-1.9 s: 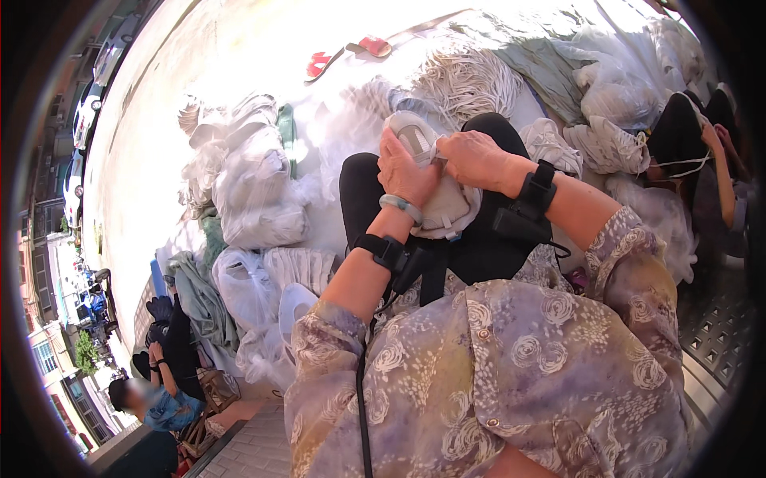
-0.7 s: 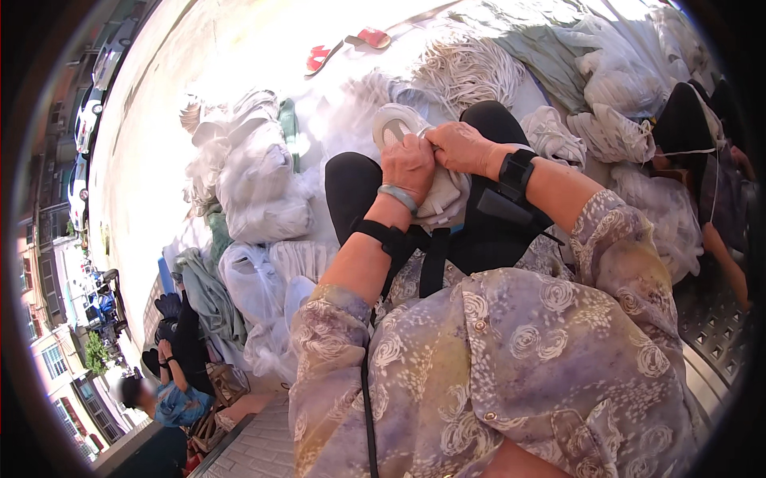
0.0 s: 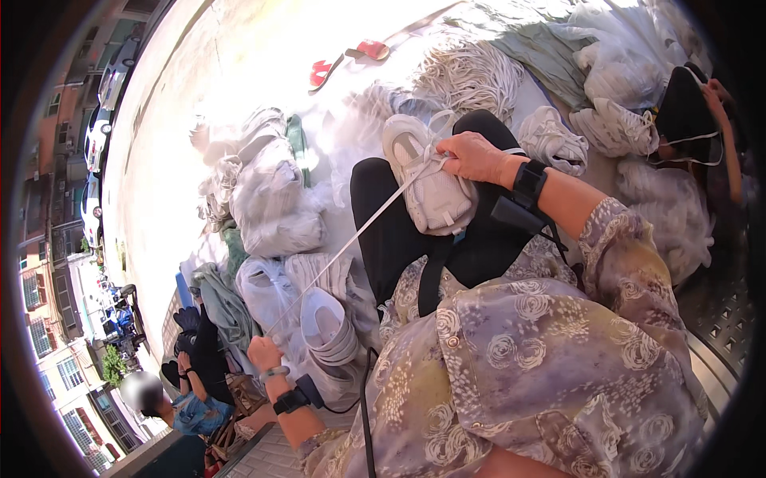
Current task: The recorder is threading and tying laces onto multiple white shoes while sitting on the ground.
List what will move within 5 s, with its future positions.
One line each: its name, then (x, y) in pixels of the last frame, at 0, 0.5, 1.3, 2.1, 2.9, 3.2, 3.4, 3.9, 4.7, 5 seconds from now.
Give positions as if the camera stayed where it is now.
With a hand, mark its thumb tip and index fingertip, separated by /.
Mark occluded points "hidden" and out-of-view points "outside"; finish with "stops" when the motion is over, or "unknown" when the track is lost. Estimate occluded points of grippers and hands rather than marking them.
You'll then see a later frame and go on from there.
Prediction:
flat white shoelace: (421, 171) (408, 175) (411, 178) (416, 163) (414, 166) (420, 164) (417, 168) (413, 164) (404, 172) (406, 173)
left hand: (266, 334)/(269, 340) (145, 335)/(148, 314) (195, 286)/(207, 281) (209, 247)/(217, 247) (219, 226)/(228, 222) (212, 244)/(221, 238) (201, 260)/(211, 251) (210, 306)/(210, 303) (168, 341)/(172, 334) (182, 223)/(186, 215)
right hand: (449, 164)/(443, 156) (442, 153)/(443, 148) (435, 161)/(440, 159) (455, 102)/(455, 99) (465, 108)/(464, 99) (472, 109)/(469, 100) (472, 111)/(470, 103) (470, 110)/(464, 106) (497, 159)/(486, 152) unknown

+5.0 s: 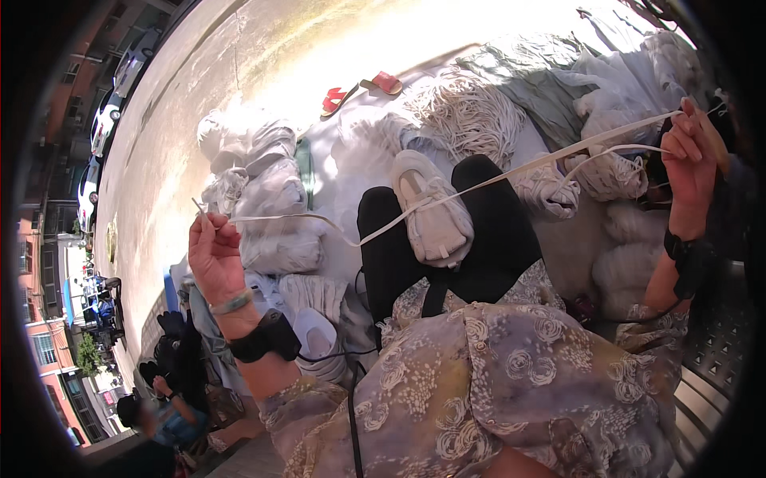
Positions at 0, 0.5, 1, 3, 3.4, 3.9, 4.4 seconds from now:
white shoe upper: (432, 210) (432, 210) (432, 210) (432, 210) (417, 223) (414, 218) (414, 216)
flat white shoelace: (427, 204) (431, 195) (429, 200) (428, 235) stops
left hand: (203, 226)/(208, 219) (297, 181)/(301, 180) (400, 171)/(407, 176) (491, 270)/(482, 280) (489, 265)/(482, 275) (470, 278)/(465, 289) (467, 279)/(462, 289)

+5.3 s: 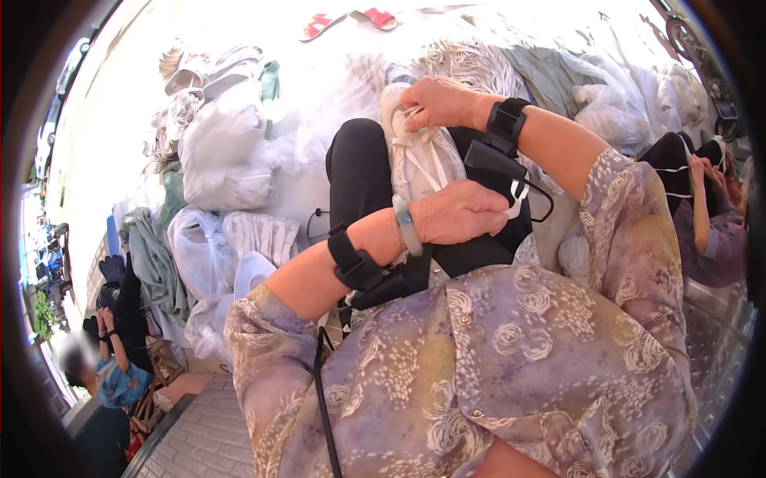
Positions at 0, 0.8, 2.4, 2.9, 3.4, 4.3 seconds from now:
flat white shoelace: (425, 161) (437, 164) (419, 151) (420, 144) (417, 167) (421, 144)
left hand: (505, 223)/(490, 234) (552, 247)/(545, 244) (356, 210)/(357, 192) (201, 284)/(198, 288) (152, 280)/(162, 292) (423, 152)/(424, 165)
right hand: (411, 126)/(420, 113) (457, 160)/(449, 157) (554, 146)/(555, 140) (695, 149)/(695, 140) unknown

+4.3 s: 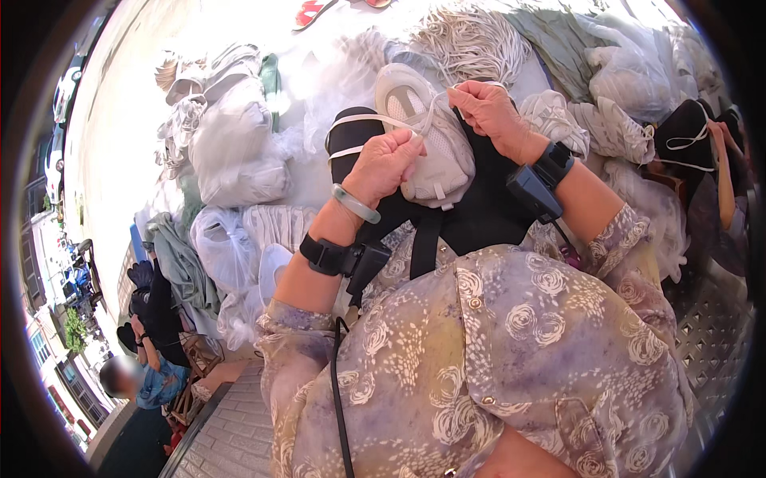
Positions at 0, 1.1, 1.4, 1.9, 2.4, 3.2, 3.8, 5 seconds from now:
white shoe upper: (425, 139) (425, 139) (425, 139) (422, 136) (424, 136) (418, 136) (413, 128) (421, 127)
left hand: (421, 139)/(425, 152) (330, 147)/(345, 152) (349, 137)/(359, 149) (387, 126)/(378, 131) (384, 130)/(375, 132) (404, 140)/(370, 134) (415, 153)/(403, 150) (395, 151)/(391, 141)
right hand: (449, 91)/(452, 104) (443, 110)/(449, 109) (440, 116)/(449, 115) (445, 124)/(454, 124) unknown

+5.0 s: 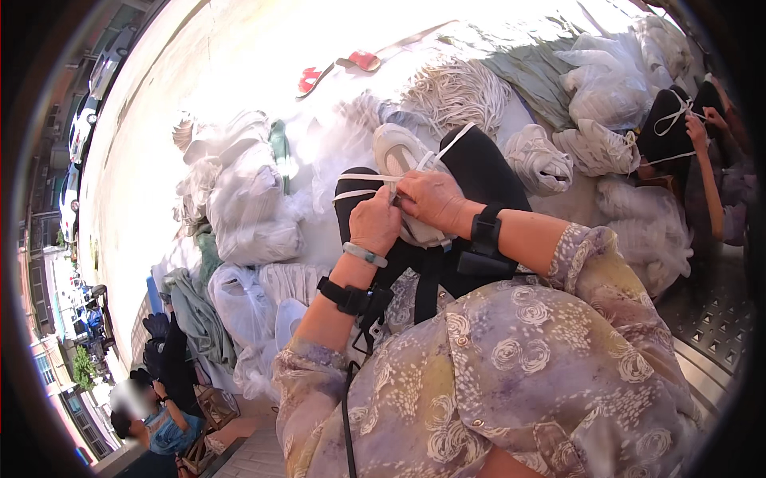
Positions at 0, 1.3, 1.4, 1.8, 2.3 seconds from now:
flat white shoelace: (407, 176) (417, 187) (405, 191) stops
left hand: (390, 207)/(387, 199) (395, 211)/(392, 189) (391, 212)/(388, 195) (367, 194)/(359, 177) (395, 211)/(393, 215)
right hand: (403, 203)/(403, 195) (607, 212)/(611, 211) (566, 205)/(571, 202) (455, 193)/(447, 180) (426, 179)/(413, 171)

